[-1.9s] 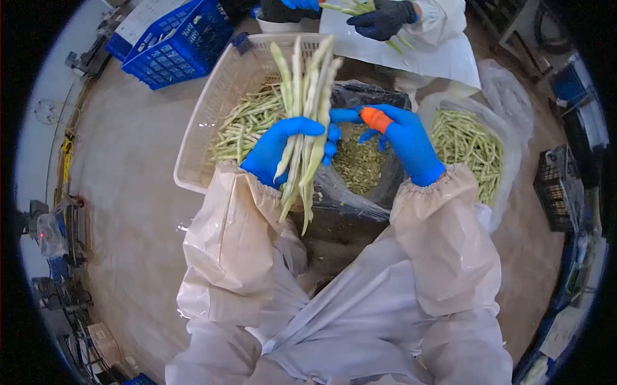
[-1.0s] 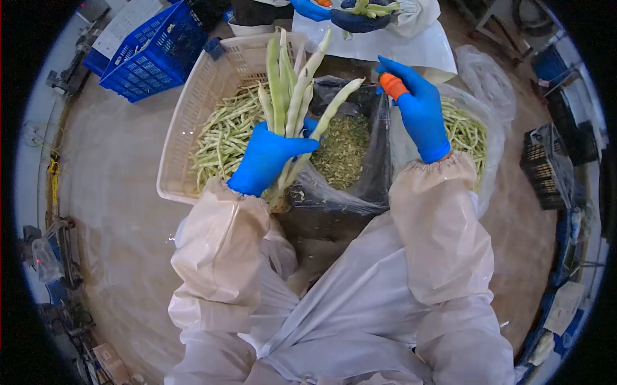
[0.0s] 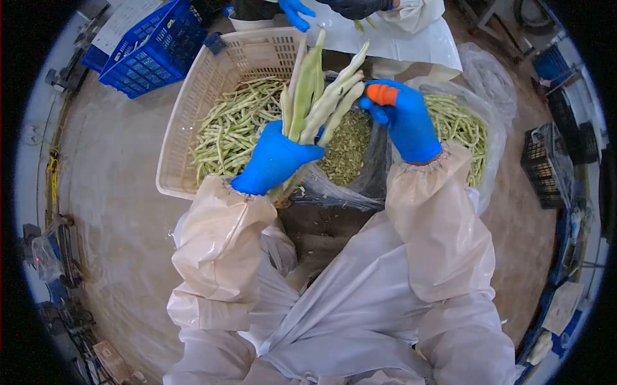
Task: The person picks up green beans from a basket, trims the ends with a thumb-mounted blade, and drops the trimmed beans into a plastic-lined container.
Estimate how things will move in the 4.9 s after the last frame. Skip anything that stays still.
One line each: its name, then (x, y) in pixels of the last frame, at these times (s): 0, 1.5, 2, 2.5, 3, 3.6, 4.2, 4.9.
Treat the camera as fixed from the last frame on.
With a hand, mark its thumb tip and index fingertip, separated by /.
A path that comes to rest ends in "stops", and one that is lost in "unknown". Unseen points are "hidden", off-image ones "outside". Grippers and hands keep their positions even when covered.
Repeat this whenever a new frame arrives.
bunch of green beans: (307, 116) (332, 112) (320, 82) (139, 128) (138, 130) (272, 115) (263, 104) (302, 113)
green bean: (330, 128) hidden hidden (218, 84) hidden hidden hidden hidden
green bean: hidden hidden hidden hidden hidden hidden (315, 107) (308, 161)
left hand: (320, 149)/(311, 127) (324, 131)/(322, 117) (329, 110)/(319, 94) (146, 102)/(149, 96) (150, 103)/(150, 106) (289, 104)/(293, 102) (296, 106)/(297, 98) (323, 151)/(317, 133)
right hand: (375, 89)/(362, 94) (337, 139)/(332, 131) (346, 121)/(341, 110) (383, 91)/(383, 85) (388, 93)/(391, 76) (327, 127)/(322, 132) (317, 129)/(321, 124) (345, 128)/(339, 122)

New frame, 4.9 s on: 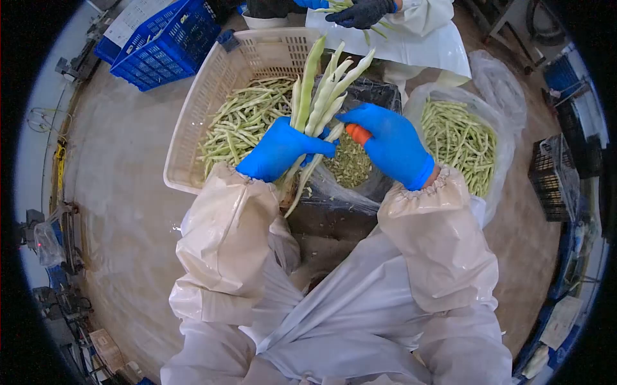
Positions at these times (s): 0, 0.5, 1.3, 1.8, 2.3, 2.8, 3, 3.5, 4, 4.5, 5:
bunch of green beans: (312, 114) (297, 99) (200, 102) (209, 99) (344, 122) (275, 99) (188, 105) (173, 110) (255, 113) (224, 113) (220, 111)
green bean: (316, 162) (322, 150) (262, 97) (296, 94) hidden hidden hidden (231, 88) (323, 142) (291, 103) (284, 103)
left hand: (332, 152)/(327, 134) (330, 129)/(326, 116) (222, 84)/(222, 76) (249, 86)/(234, 73) (332, 142)/(331, 130) (309, 108)/(310, 107) (200, 85)/(206, 78) (184, 91)/(190, 87) (274, 98)/(288, 96) (233, 90)/(243, 84) (226, 93)/(236, 87)
right hand: (355, 131)/(349, 124) (353, 118)/(345, 119) (391, 101)/(386, 92) (354, 123)/(349, 116) (347, 141)/(340, 134) (339, 121)/(330, 121) (359, 112)/(352, 112) (366, 99)/(361, 86) (340, 111)/(312, 122) (432, 79)/(416, 67) (390, 78)/(368, 75)

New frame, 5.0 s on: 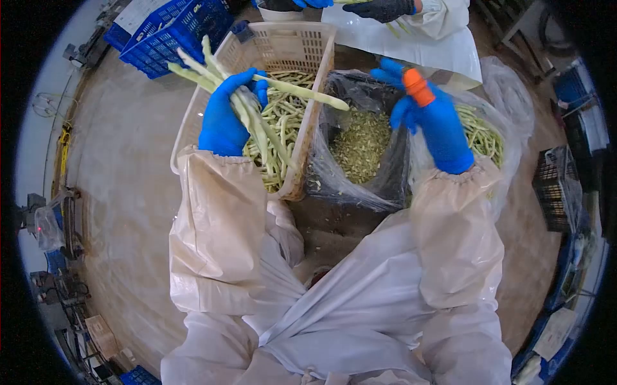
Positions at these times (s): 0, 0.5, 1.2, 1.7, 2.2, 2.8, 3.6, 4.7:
bunch of green beans: (236, 96) (195, 99) (335, 119) (277, 100) (281, 88) (333, 106) (247, 92) (203, 88)
green bean: (302, 92) (260, 80) hidden hidden hidden hidden hidden hidden
green bean: hidden hidden hidden (370, 94) (329, 97) (314, 94) (296, 90) hidden
left hand: (244, 78)/(254, 73) (204, 81)/(208, 76) (354, 148)/(366, 129) (295, 88)/(308, 88) (316, 88)/(322, 77) (344, 132)/(336, 114) (267, 71)/(273, 68) (234, 70)/(233, 68)
right hand: (412, 74)/(388, 71) (388, 88)/(376, 98) (391, 88)/(376, 88) (423, 83)/(408, 76) (367, 117)/(362, 121) (365, 125)/(362, 118) (350, 128)/(342, 127) (388, 114)/(387, 101)

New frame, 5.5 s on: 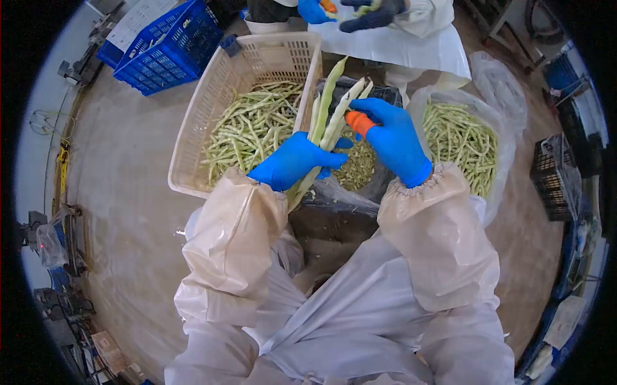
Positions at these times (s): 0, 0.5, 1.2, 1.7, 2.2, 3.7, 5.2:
bunch of green beans: (323, 133) (306, 116) (234, 108) (236, 113) (335, 127) (294, 114) (285, 129)
green bean: hidden (332, 132) (288, 103) (296, 100) hidden hidden hidden
green bean: hidden hidden hidden hidden hidden (325, 120) (309, 113)
left hand: (345, 158)/(347, 143) (328, 141)/(324, 133) (257, 90)/(262, 85) (256, 90)/(255, 85) (334, 139)/(326, 122) (302, 133)/(296, 119) (296, 112)/(315, 105)
right hand: (355, 118)/(350, 108) (354, 130)/(355, 125) (365, 122)/(360, 107) (351, 129)/(345, 129) (344, 139)/(340, 134) (378, 116)/(371, 107) (339, 129)/(328, 131)

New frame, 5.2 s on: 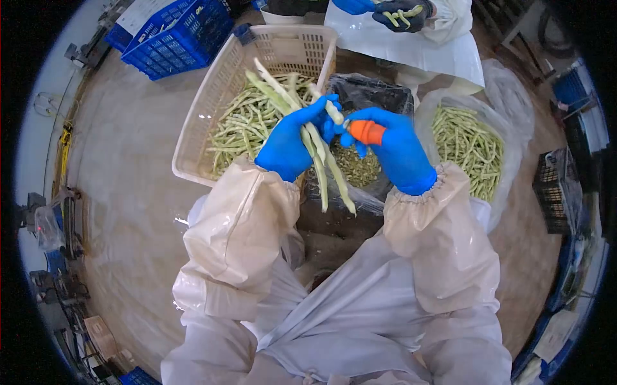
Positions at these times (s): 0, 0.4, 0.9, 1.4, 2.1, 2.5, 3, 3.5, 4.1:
bunch of green beans: (301, 120) (243, 87) (310, 108) (270, 104) (318, 109) (282, 106) (277, 103) (341, 108) (244, 93)
green bean: (328, 106) (279, 98) hidden hidden hidden hidden hidden hidden hidden
green bean: hidden hidden (364, 131) (353, 81) (371, 118) (303, 67) (309, 89) hidden hidden
left hand: (314, 104)/(333, 99) (274, 92)/(273, 96) (345, 136)/(357, 126) (295, 96)/(318, 82) (340, 144)/(337, 138) (303, 88)/(316, 84) (309, 95)/(314, 88) (347, 126)/(343, 116) (280, 80)/(286, 75)
right hand: (359, 125)/(347, 126) (389, 112)/(391, 96) (412, 92)/(411, 77) (410, 95)/(406, 81) (412, 98)/(411, 90) (375, 128)/(369, 117) (357, 128)/(345, 121) (369, 135)/(364, 127) (380, 114)/(369, 111)

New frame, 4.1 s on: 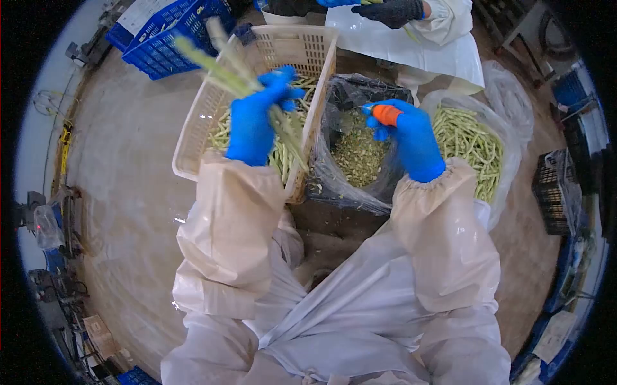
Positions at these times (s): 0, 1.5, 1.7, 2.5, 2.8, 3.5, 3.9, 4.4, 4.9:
bunch of green beans: (246, 91) (318, 116) (273, 102) (293, 102) (348, 116) (222, 97) (285, 104) (320, 102) (333, 112)
green bean: hidden (341, 132) (297, 95) (339, 95) hidden hidden hidden hidden hidden
green bean: hidden hidden hidden hidden hidden hidden (326, 123) (335, 111) (343, 127)
left hand: (281, 78)/(287, 74) (346, 116)/(355, 127) (296, 85)/(311, 88) (324, 105)/(326, 107) (355, 136)/(346, 126) (238, 73)/(245, 64) (311, 89)/(327, 82) (335, 121)/(327, 117) (334, 132)/(326, 130)
right hand: (380, 113)/(369, 110) (369, 121)/(361, 117) (390, 119)/(389, 107) (381, 111)/(376, 108) (363, 135)/(355, 124) (371, 116)/(372, 101) (335, 142)/(329, 139) (368, 110)/(366, 87) (367, 129)/(362, 121)

